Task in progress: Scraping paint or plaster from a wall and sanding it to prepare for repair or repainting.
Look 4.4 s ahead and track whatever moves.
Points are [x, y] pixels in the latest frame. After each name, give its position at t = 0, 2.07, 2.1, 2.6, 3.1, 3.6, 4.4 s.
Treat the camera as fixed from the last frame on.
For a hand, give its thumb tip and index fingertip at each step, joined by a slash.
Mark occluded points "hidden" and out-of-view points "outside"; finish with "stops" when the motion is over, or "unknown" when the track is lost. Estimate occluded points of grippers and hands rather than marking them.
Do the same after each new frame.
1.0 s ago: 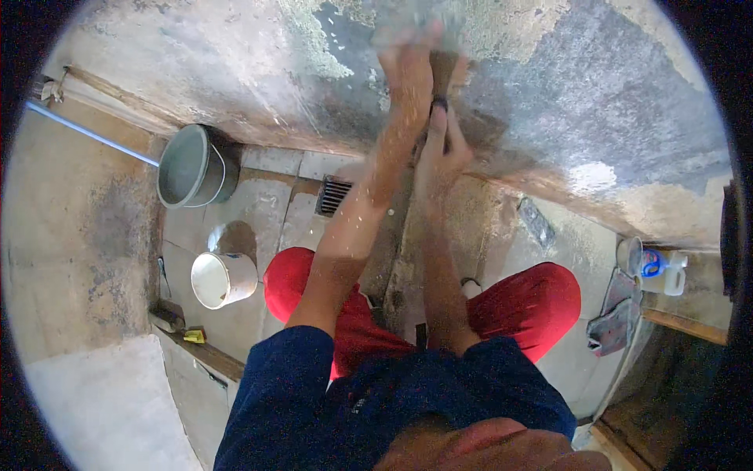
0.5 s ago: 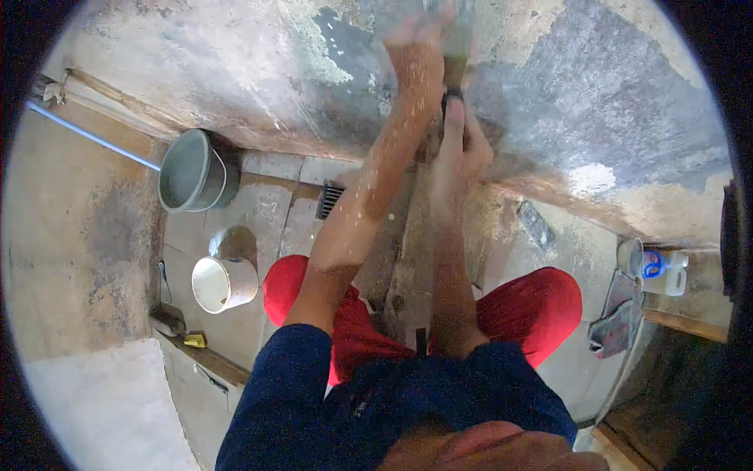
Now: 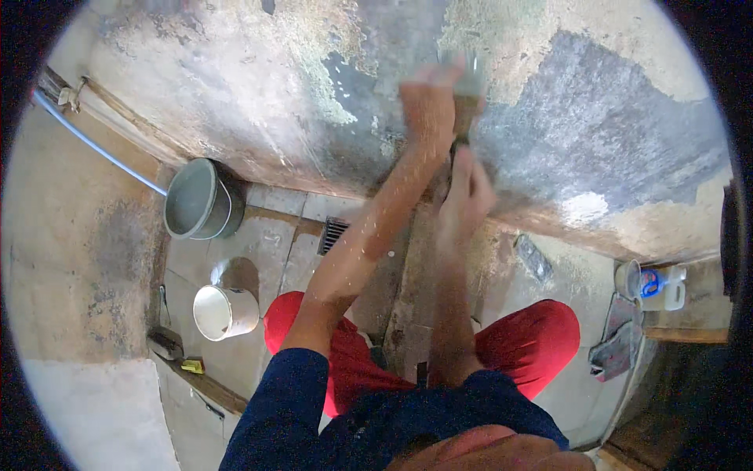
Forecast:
metal paint scraper with black handle: [462, 127] [459, 137] [460, 137] [464, 148] [468, 160] [473, 195] [464, 79]
small folded piece of sandpaper: hidden hidden hidden [448, 194] [447, 88] [519, 185] [437, 52]
left hand: [430, 128]/[426, 132] [464, 70]/[469, 81] [462, 72]/[467, 81] [418, 205]/[438, 204] [459, 118]/[461, 109] [505, 200]/[525, 185] [476, 13]/[481, 12]
right hand: [462, 142]/[456, 138] [465, 155]/[454, 150] [465, 156]/[454, 151] [459, 202]/[468, 167] [457, 187]/[458, 160] [470, 205]/[458, 185] [476, 110]/[481, 83]

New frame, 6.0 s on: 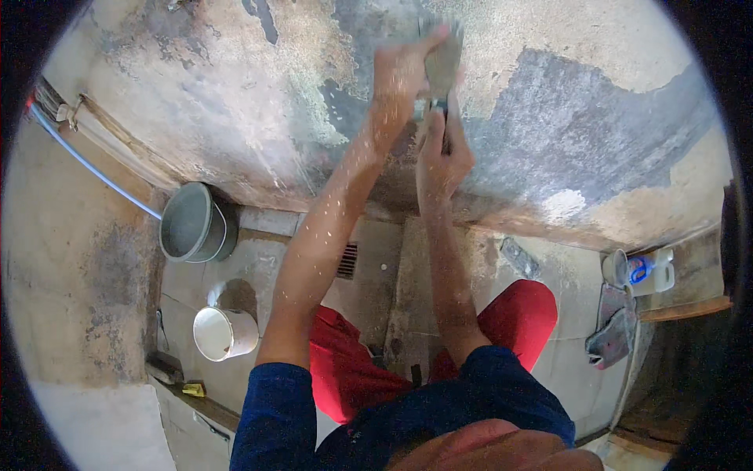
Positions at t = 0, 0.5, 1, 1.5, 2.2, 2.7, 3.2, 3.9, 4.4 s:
metal paint scraper with black handle: [439, 92] [442, 112] [435, 90] [439, 85] [445, 31] [432, 126] [428, 286] stops
small folded piece of sandpaper: hidden hidden hidden hidden hidden hidden [468, 106] [413, 143] [394, 114]
left hand: [437, 36]/[439, 58] [446, 49]/[446, 71] [440, 35]/[440, 52] [432, 31]/[433, 43] outside [436, 45]/[432, 52] [462, 98]/[468, 100] [390, 142]/[403, 124] [379, 107]/[370, 79]
right hand: [439, 112]/[442, 104] [435, 121]/[450, 106] [432, 113]/[444, 98] [434, 110]/[448, 94] [445, 69]/[455, 52] [441, 143]/[450, 124] [428, 283]/[445, 279] [419, 139]/[413, 116] [408, 111]/[403, 106]

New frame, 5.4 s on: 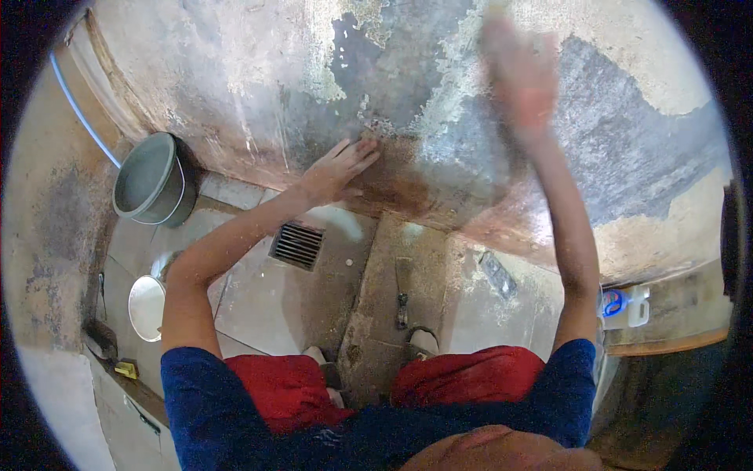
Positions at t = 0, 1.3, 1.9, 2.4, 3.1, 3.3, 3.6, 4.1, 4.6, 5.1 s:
small folded piece of sandpaper: [495, 14] [536, 51] [519, 29] [502, 9] outside [459, 53] [443, 55] outside [443, 55] outside
left hand: [360, 183]/[377, 144] [307, 155]/[315, 125] [350, 177]/[357, 140] [355, 255]/[379, 230] [357, 261]/[374, 234] [357, 260]/[373, 233] [356, 266]/[373, 238] [356, 262]/[373, 237] [350, 266]/[365, 240] [358, 267]/[373, 238]
right hand: [505, 57]/[496, 27] [514, 92]/[514, 71] [503, 71]/[497, 35] [480, 72]/[471, 39] outside [489, 74]/[473, 44] [473, 82]/[461, 52] [486, 54]/[469, 21] [464, 98]/[443, 70] [520, 32]/[507, 2]

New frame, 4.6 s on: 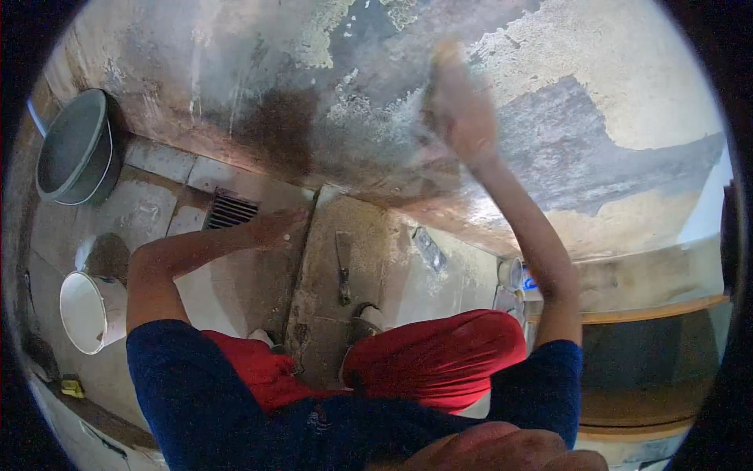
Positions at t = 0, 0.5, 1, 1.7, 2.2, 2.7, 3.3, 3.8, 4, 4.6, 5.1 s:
small folded piece of sandpaper: [446, 52] [566, 8] [534, 35] [489, 76] hidden hidden [499, 71] hidden hidden hidden hidden
left hand: [288, 241]/[305, 214] [296, 242]/[312, 212] [291, 245]/[304, 218] [425, 158]/[448, 116] [474, 80]/[497, 49] [483, 81]/[495, 40] [484, 117]/[502, 79] [517, 73]/[496, 31] [501, 68]/[465, 38] [444, 68]/[403, 66] [491, 110]/[465, 98]
right hand: [451, 94]/[443, 66] [526, 58]/[528, 30] [558, 15]/[587, 1] [453, 113]/[476, 86] [402, 224]/[411, 194] [343, 259]/[332, 244] [406, 223]/[399, 211] [602, 168]/[616, 172] [599, 167]/[613, 170] unknown

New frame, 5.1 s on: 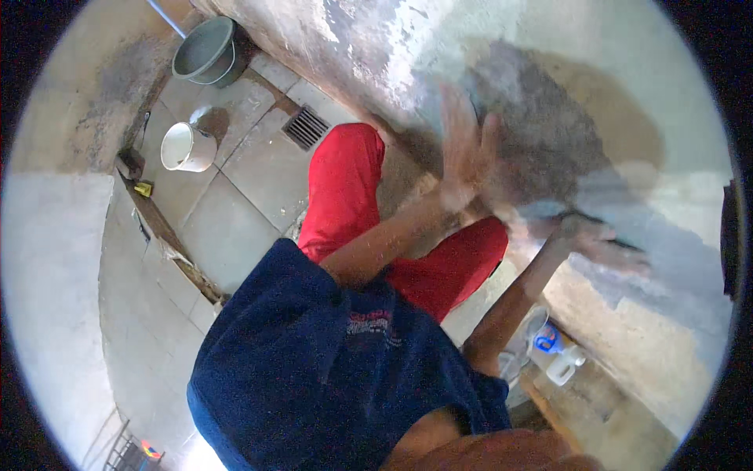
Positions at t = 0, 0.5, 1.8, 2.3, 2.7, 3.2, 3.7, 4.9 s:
left hand: [464, 90]/[441, 75] [436, 49]/[418, 55] [466, 79]/[446, 60] [468, 66]/[439, 44] [420, 35]/[400, 28] [460, 46]/[424, 5] outside unknown

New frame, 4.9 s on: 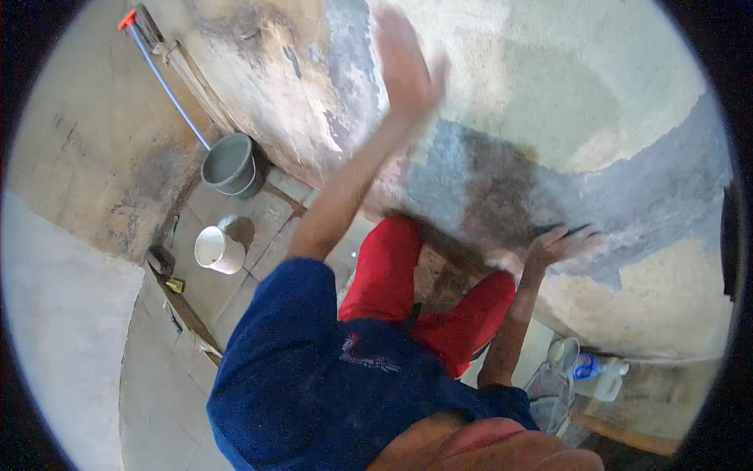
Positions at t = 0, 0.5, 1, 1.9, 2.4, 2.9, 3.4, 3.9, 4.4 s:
left hand: [422, 32]/[374, 1] [436, 53]/[399, 16] outside [440, 66]/[390, 27] [441, 54]/[383, 22] [408, 6]/outside [439, 86]/[384, 57] [451, 163]/[417, 134] [418, 176]/[420, 168]

